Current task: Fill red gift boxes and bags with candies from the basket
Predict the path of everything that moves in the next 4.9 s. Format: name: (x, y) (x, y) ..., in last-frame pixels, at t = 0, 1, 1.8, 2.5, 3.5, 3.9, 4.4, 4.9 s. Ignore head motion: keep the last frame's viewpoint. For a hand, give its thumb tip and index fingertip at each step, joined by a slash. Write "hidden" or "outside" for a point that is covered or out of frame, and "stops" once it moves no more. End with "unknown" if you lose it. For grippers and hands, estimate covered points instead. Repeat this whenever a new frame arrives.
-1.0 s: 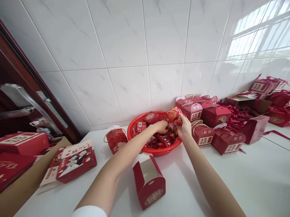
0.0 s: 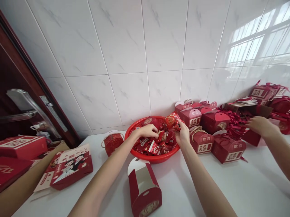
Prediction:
large red snack packet: (173, 122) (172, 122) (173, 122) (165, 126) (170, 123) stops
left hand: (156, 138)/(154, 139) (149, 143)/(162, 137) (162, 134)/(164, 127) (151, 139)/(149, 132) (164, 149)/(170, 143) (161, 140)/(170, 139) (165, 144)/(172, 139) (166, 137)/(171, 135)
right hand: (177, 119)/(178, 120) (176, 120)/(178, 121) (176, 119)/(178, 120) (169, 122)/(169, 123) (176, 120)/(176, 123) stops

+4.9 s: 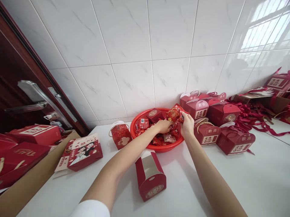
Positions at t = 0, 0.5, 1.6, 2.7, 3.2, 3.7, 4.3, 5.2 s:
red gift box with handle flaps: (150, 176) (150, 176) (150, 176) (151, 176) (150, 185) (153, 174) (163, 183) (165, 182)
large red snack packet: (175, 114) (176, 114) (176, 114) (157, 131) (141, 153) (153, 177) (164, 183) (164, 183)
left hand: (170, 128)/(175, 126) (170, 134)/(174, 134) (168, 122)/(170, 122) (146, 155)/(141, 162) (132, 171)/(136, 172) (127, 168)/(146, 161) (144, 168)/(154, 158) (172, 142)/(176, 143)
right hand: (181, 111)/(182, 114) (181, 111)/(183, 114) (181, 112)/(181, 113) (145, 140)/(153, 139) (130, 169)/(134, 171) (153, 170)/(146, 174) (171, 131)/(168, 131) (172, 124)/(173, 121)

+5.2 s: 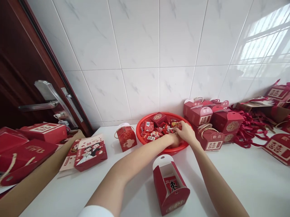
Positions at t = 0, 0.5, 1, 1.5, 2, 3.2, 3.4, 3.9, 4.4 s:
red gift box with handle flaps: (170, 186) (170, 186) (170, 186) (170, 186) (170, 186) (170, 196) (169, 196) (172, 197) (173, 187)
small red wrapped candy: hidden hidden hidden hidden (169, 128) (168, 176) hidden hidden hidden
left hand: (177, 146)/(180, 147) (170, 141)/(175, 141) (173, 147)/(176, 143) (172, 142)/(173, 141) (174, 137)/(174, 131) (149, 190)/(161, 180) (148, 190)/(164, 176) (152, 190)/(171, 162) (162, 183)/(172, 158)
right hand: (177, 128)/(177, 125) (179, 127)/(177, 125) (177, 129)/(176, 126) (178, 128)/(175, 126) (172, 129)/(172, 129) (172, 172)/(172, 178) (168, 169)/(173, 177) (177, 133)/(175, 135) (174, 147)/(164, 138)

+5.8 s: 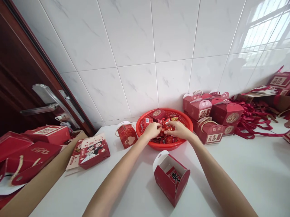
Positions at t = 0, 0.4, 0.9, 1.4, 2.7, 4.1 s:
left hand: (160, 128)/(162, 128) (155, 130)/(159, 130) (165, 143)/(165, 142) (164, 139)/(167, 127) (153, 138)/(153, 140) (152, 143)/(157, 139)
right hand: (165, 133)/(165, 127) (169, 144)/(165, 138) (171, 142)/(166, 139) (168, 141)/(168, 138) (169, 126)/(172, 126) (169, 127)/(171, 127)

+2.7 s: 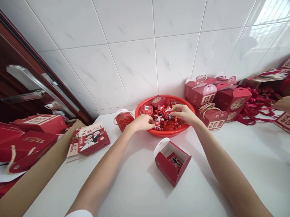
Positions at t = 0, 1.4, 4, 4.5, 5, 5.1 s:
red gift box with handle flaps: (173, 162) (173, 162) (174, 172) (173, 171) (165, 168) (165, 165)
small red and white wrapped candies: (169, 111) (170, 111) hidden (164, 174) stops
left hand: (153, 126)/(152, 127) (152, 130)/(157, 127) (163, 177)/(170, 156) (162, 179)/(166, 153) unknown

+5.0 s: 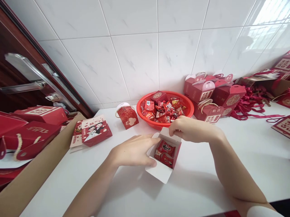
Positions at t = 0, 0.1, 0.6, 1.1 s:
red gift box with handle flaps: (165, 156) (165, 153) (167, 149) (168, 150)
right hand: (179, 133)/(176, 142) (180, 134)/(175, 141) (179, 150)/(175, 145) (176, 141)/(175, 137)

